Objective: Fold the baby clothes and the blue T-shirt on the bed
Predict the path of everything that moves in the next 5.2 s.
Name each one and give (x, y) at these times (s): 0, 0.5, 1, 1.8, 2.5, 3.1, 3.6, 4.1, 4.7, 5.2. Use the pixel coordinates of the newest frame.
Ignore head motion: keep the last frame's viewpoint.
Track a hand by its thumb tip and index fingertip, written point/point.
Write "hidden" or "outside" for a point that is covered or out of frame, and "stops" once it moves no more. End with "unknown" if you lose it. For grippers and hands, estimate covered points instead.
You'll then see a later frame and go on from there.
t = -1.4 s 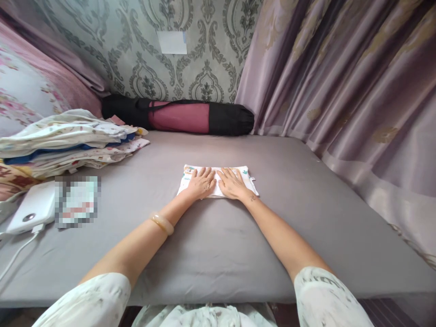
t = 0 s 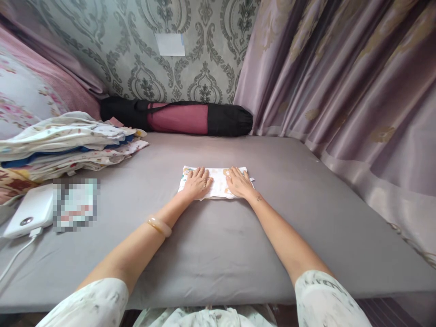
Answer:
left hand: (211, 179)/(210, 171) (198, 178)/(195, 172) (197, 177)/(193, 170) (198, 182)/(195, 172) (196, 182)/(195, 173) (187, 176)/(191, 170) (181, 176)/(187, 169) (173, 173)/(179, 167) (175, 173)/(181, 168) (180, 174)/(186, 169)

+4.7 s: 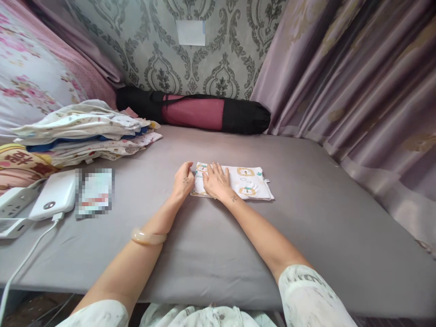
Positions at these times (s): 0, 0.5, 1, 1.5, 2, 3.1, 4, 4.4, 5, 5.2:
folded white lion-print baby garment: (232, 182) (232, 182) (232, 182) (232, 182) (232, 182) (231, 184) (314, 191) (357, 208) (347, 205) (345, 205)
left hand: (189, 169)/(194, 164) (194, 171)/(200, 166) (205, 178)/(209, 170) (208, 182)/(212, 174) (209, 181)/(211, 175) unknown
right hand: (204, 174)/(207, 165) (215, 174)/(219, 166) (224, 174)/(228, 167) (232, 174)/(235, 168) (240, 176)/(238, 171) (259, 181)/(261, 182) (332, 182)/(338, 184) (389, 198)/(391, 199) (392, 199)/(388, 197) (387, 202)/(385, 200)

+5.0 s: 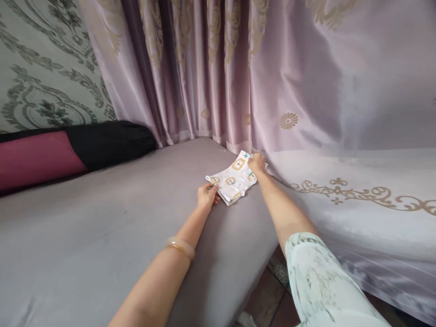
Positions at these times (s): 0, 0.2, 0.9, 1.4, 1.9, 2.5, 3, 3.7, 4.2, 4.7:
folded white lion-print baby garment: (234, 179) (233, 179) (233, 180) (231, 185) (11, 324) stops
left hand: (217, 185)/(217, 185) (217, 185)/(217, 189) (219, 190)/(215, 191) (220, 191)/(216, 193) (194, 209)/(193, 210) (130, 238)/(128, 243) (107, 246)/(109, 251) outside unknown
right hand: (252, 159)/(251, 158) (252, 162)/(251, 161) (246, 170)/(246, 166) (240, 171)/(241, 166) (216, 185)/(215, 178) (217, 183)/(216, 178) (205, 183)/(203, 172) (111, 245)/(109, 234) stops

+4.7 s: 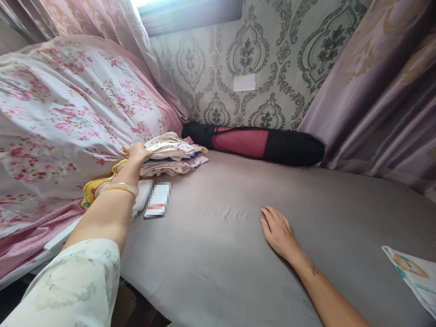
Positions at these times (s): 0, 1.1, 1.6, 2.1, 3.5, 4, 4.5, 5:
cream patterned long-sleeve baby shirt: (163, 144) (195, 147) (247, 179) (274, 214) (263, 214) (275, 247) (259, 226) (253, 221)
white baby garment with light blue trim: hidden (181, 179) (203, 186) (203, 186) (162, 140) stops
left hand: (156, 156)/(149, 153) (195, 113)/(196, 109) (238, 156)/(244, 147) (278, 238)/(305, 210) (192, 156)/(185, 151) (266, 198)/(275, 193) (257, 188)/(256, 183) (245, 177)/(245, 178)
right hand: (264, 219)/(261, 210) (264, 220)/(260, 210) (264, 220)/(260, 212) (266, 207)/(260, 197) (268, 214)/(261, 208) unknown

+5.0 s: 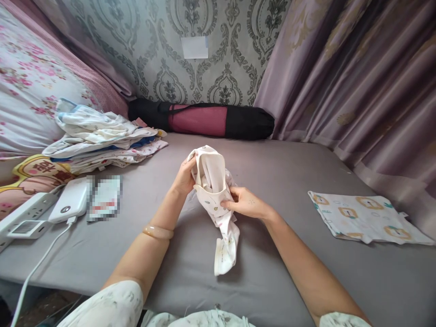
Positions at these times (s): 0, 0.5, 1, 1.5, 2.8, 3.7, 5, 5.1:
cream patterned long-sleeve baby shirt: (215, 195) (231, 183) (233, 191) (230, 190) (231, 175) (237, 156) (237, 216) (231, 213)
left hand: (201, 154)/(203, 155) (198, 166)/(200, 152) (209, 173)/(211, 169) (206, 164)/(205, 170) (194, 128)/(195, 130) (212, 117)/(207, 117) (206, 164)/(207, 147) (208, 170)/(212, 159)
right hand: (221, 203)/(220, 199) (264, 166)/(258, 162) (263, 173)/(259, 174) (256, 172)/(253, 172) (277, 142)/(273, 142) (271, 130)/(273, 131) (287, 164)/(287, 150) (265, 172)/(262, 164)

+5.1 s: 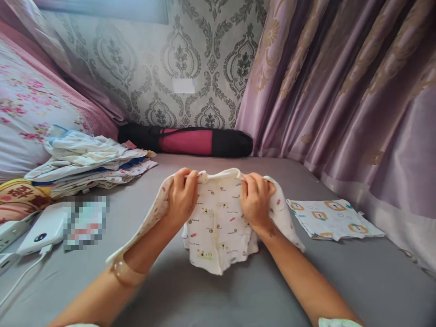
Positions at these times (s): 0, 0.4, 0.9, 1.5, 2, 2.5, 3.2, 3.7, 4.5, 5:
cream patterned long-sleeve baby shirt: (218, 221) (218, 212) (217, 204) (217, 201) (221, 199) (219, 197) (216, 196) (216, 196) (222, 197) (217, 196)
left hand: (196, 183)/(199, 174) (199, 182)/(200, 182) (203, 172)/(200, 175) (204, 171)/(199, 170) (221, 183)/(222, 180) (235, 184)/(239, 184) (243, 186)/(242, 179) (248, 189)/(243, 181) (220, 190)/(215, 185) (174, 180)/(173, 181)
right hand: (244, 182)/(241, 176) (232, 185)/(230, 184) (229, 177)/(230, 178) (228, 173)/(230, 172) (256, 192)/(260, 194) (262, 201)/(263, 200) (275, 190)/(274, 179) (278, 195)/(276, 187) (253, 186)/(255, 182) (227, 179)/(227, 175)

